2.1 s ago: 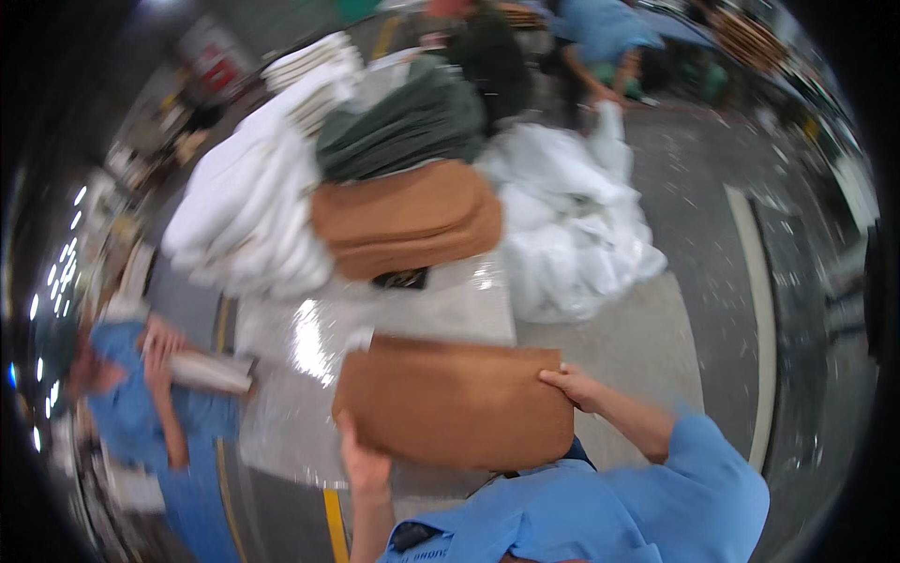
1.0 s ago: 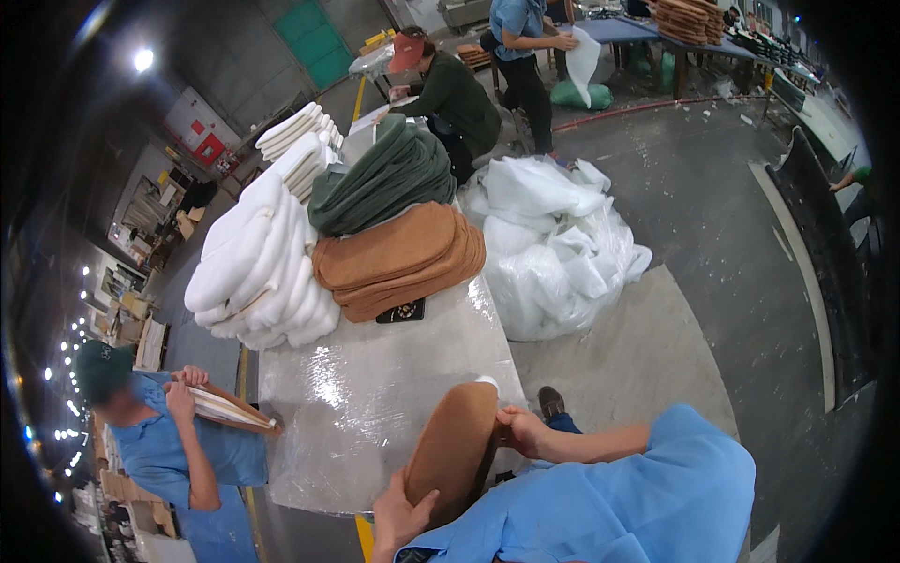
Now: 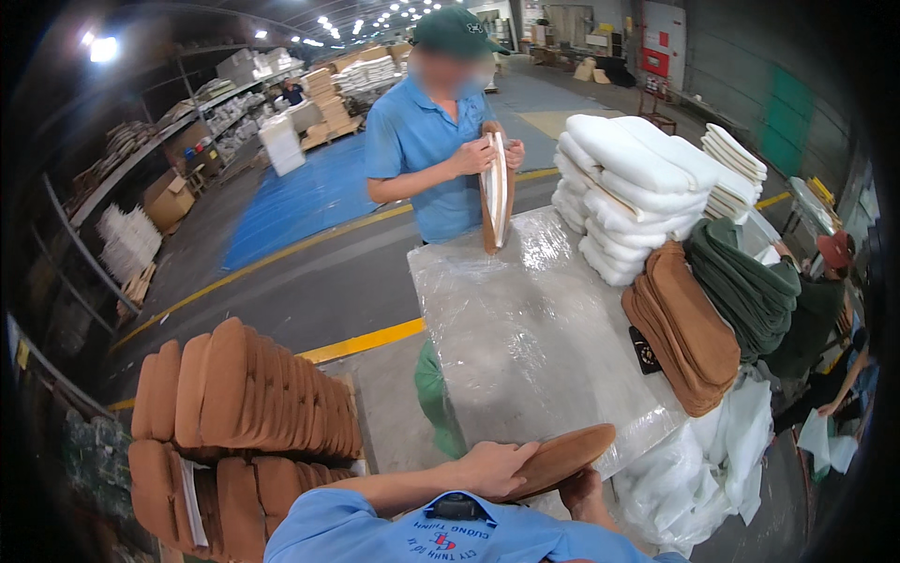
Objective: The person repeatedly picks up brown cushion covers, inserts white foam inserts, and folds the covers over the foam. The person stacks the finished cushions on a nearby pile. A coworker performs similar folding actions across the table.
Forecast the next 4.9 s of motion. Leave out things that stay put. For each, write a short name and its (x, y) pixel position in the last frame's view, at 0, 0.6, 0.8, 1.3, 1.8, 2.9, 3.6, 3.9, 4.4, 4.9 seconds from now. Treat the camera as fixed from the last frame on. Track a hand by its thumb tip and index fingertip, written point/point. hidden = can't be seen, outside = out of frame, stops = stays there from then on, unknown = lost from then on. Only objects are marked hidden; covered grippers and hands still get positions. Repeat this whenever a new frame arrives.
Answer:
brown cushion cover with white foam insert: (548, 463) (544, 468) (560, 470) (573, 475) (572, 477) (552, 470) (556, 468) (552, 475) (541, 475) (548, 484)
left hand: (522, 482)/(533, 446) (617, 428)/(607, 429) (614, 447)/(601, 449) (604, 457)/(599, 456) (601, 454)/(598, 451) (611, 413)/(594, 449) (614, 449)/(597, 453) (602, 473)/(596, 466) (594, 473)/(591, 470) (604, 492)/(602, 490)
right hand: (586, 456)/(572, 445) (581, 446)/(564, 439) (593, 448)/(582, 437) (592, 460)/(589, 454) (593, 460)/(589, 453) (581, 460)/(582, 455) (585, 465)/(586, 464) (593, 472)/(593, 472) (578, 481)/(571, 478) (592, 494)/(582, 485)

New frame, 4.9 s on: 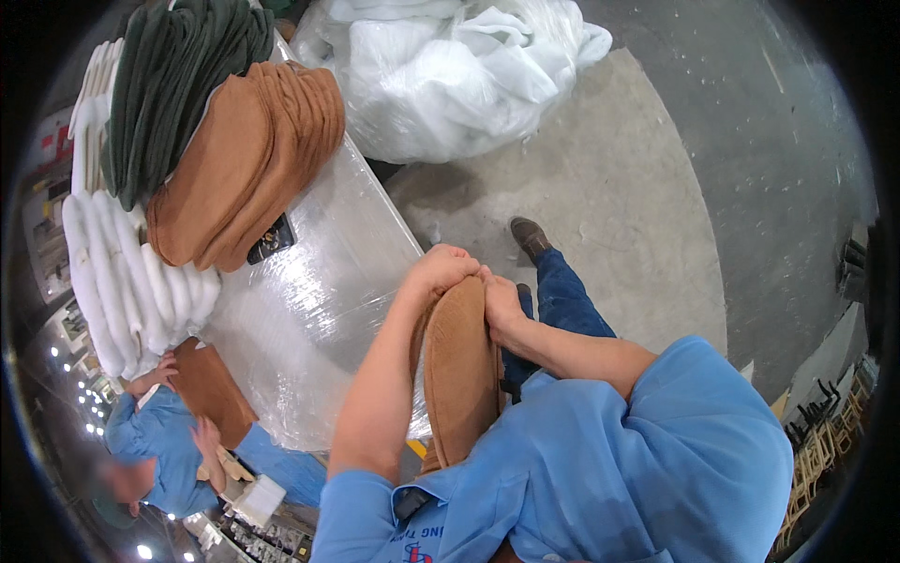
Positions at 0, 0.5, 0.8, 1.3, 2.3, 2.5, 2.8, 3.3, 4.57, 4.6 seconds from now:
brown cushion cover with white foam insert: (460, 369) (485, 350) (504, 337) (531, 336) (542, 339) (525, 344) (512, 344) (529, 340) (432, 392) (436, 393)
left hand: (476, 270)/(471, 276) (478, 254)/(473, 265) (498, 244)/(494, 253) (499, 249)/(496, 256) (511, 254)/(513, 262) (500, 256)/(501, 265) (498, 254)/(495, 266) (498, 260)/(497, 266) (444, 449)/(459, 439) (446, 449)/(462, 439)
right hand: (482, 267)/(469, 283) (479, 262)/(473, 267) (496, 255)/(484, 259) (503, 266)/(491, 281) (500, 272)/(492, 280) (497, 268)/(489, 279) (497, 263)/(486, 275) (501, 263)/(494, 280) (430, 280)/(407, 297) (431, 284)/(412, 294)

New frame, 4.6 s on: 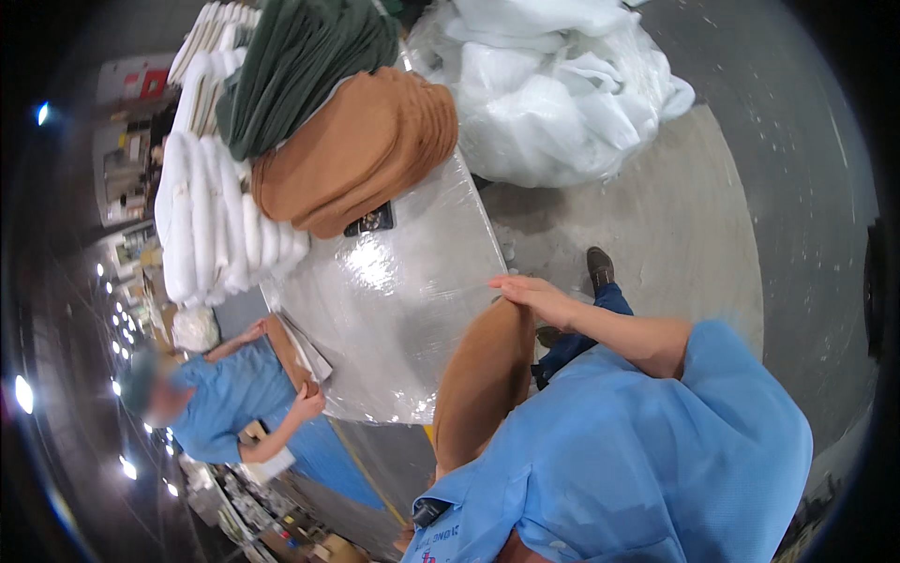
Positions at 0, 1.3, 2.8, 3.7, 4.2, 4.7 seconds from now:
brown cushion cover with white foam insert: (484, 377) (509, 370) (514, 370) (484, 409) (471, 414) (371, 389)
left hand: (476, 434)/(492, 429) (475, 388)/(450, 377) (471, 388)/(480, 393) (465, 466)/(481, 448) (466, 440)/(467, 419) (399, 413)/(398, 395)
right hand: (505, 281)/(486, 287) (463, 312)/(468, 305) (463, 308)/(479, 298) (464, 313)/(496, 308) (481, 414)/(450, 399) (371, 401)/(351, 372)

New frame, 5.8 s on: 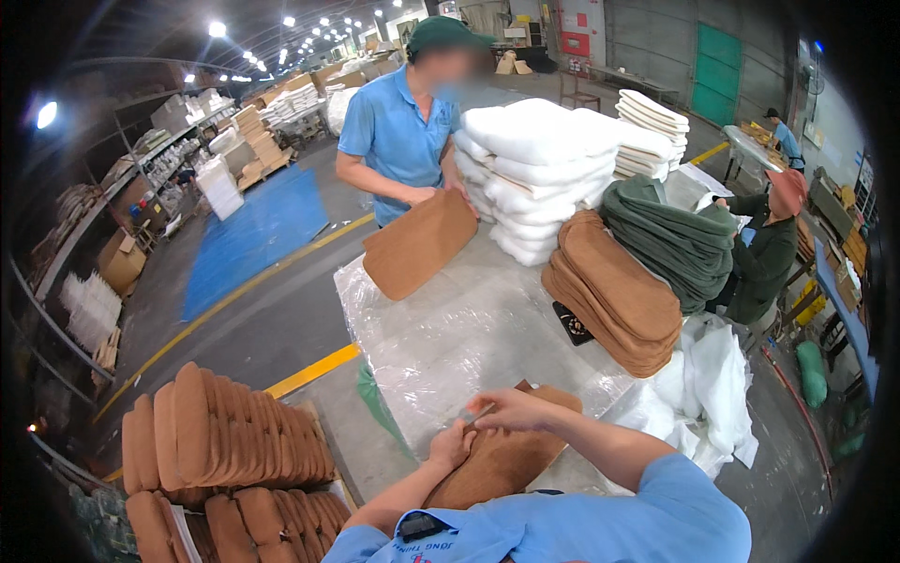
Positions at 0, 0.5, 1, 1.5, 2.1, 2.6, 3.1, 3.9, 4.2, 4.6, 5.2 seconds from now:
brown cushion cover with white foam insert: (503, 453) (484, 462) (497, 446) (495, 448) (497, 448) (506, 457) (500, 450) (499, 449) (490, 443) (481, 428) (479, 445)
left hand: (478, 431)/(466, 425) (455, 451)/(446, 454) (445, 427)/(438, 437) (450, 419)/(442, 424) (435, 476)/(415, 476) (428, 477)/(417, 495) (416, 444)/(407, 447) (410, 467)/(417, 461) (389, 465)/(403, 462) (387, 450)/(401, 440) (377, 440)/(398, 435)
right hand: (475, 421)/(470, 412) (493, 411)/(507, 414) (495, 399)/(502, 402) (496, 401)/(500, 398) (530, 425)/(561, 391) (533, 409)/(562, 393) (529, 389)/(542, 383) (540, 393)/(540, 398) (567, 368)/(547, 386) (555, 363)/(539, 381) (567, 404)/(553, 420)

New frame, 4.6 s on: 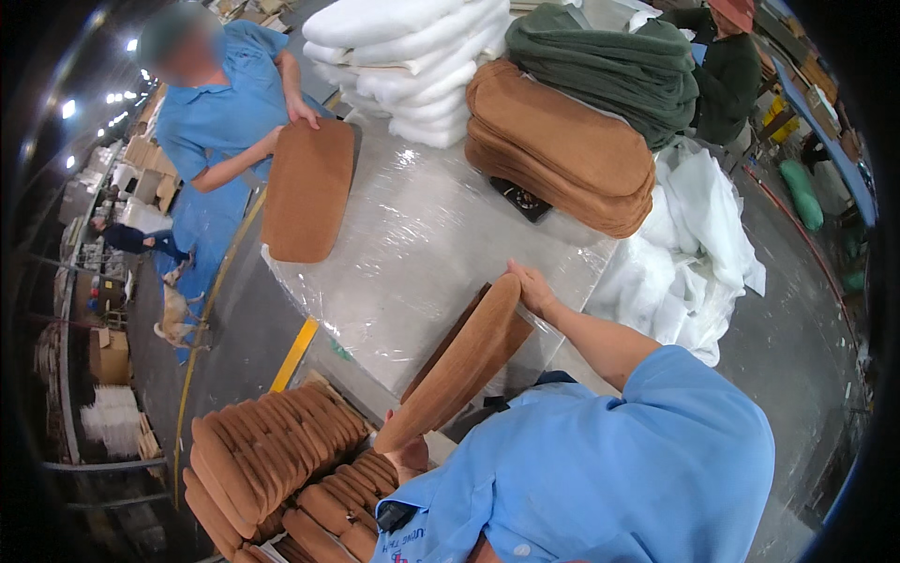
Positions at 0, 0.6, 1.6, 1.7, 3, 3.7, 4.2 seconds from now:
brown cushion cover with white foam insert: (456, 362) (461, 380) (476, 406) (476, 401) (486, 442) (487, 454) (485, 454)
left hand: (377, 423)/(386, 404) (364, 417)/(381, 402) (527, 374)/(530, 368) (561, 379)/(558, 382) (537, 414)/(535, 410) (543, 430)/(543, 430) (539, 426)/(526, 429)
right hand: (507, 258)/(498, 284) (538, 301)/(529, 322) (552, 415)/(534, 401) (541, 413)/(521, 400) (560, 420)/(552, 417) (556, 437)/(553, 431) (553, 428)/(539, 428)

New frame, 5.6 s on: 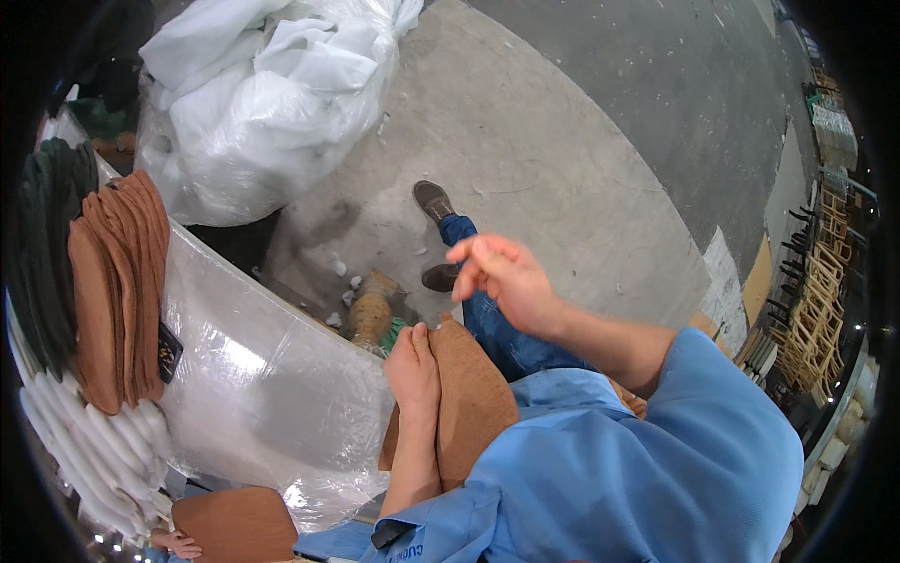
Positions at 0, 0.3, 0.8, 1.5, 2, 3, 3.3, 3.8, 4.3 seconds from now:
brown cushion cover with white foam insert: (464, 401) (472, 406) (476, 399) (449, 428) (467, 416) (305, 469) (314, 450) (297, 449) (280, 451)
left hand: (419, 324)/(423, 337) (424, 321)/(426, 337) (424, 314)/(425, 330) (409, 496)/(419, 485) (410, 461)/(430, 449) outside/(340, 554) (385, 558)/(362, 536) (445, 471)/(381, 474) (423, 470)/(349, 474)
right hand: (474, 250)/(449, 267) (446, 296)/(429, 327) (425, 284)/(420, 303) (431, 309)/(429, 271) (444, 305)/(465, 301) (217, 214)/(222, 233) (210, 191)/(208, 221) (125, 341)/(159, 368) (168, 399)/(143, 381)

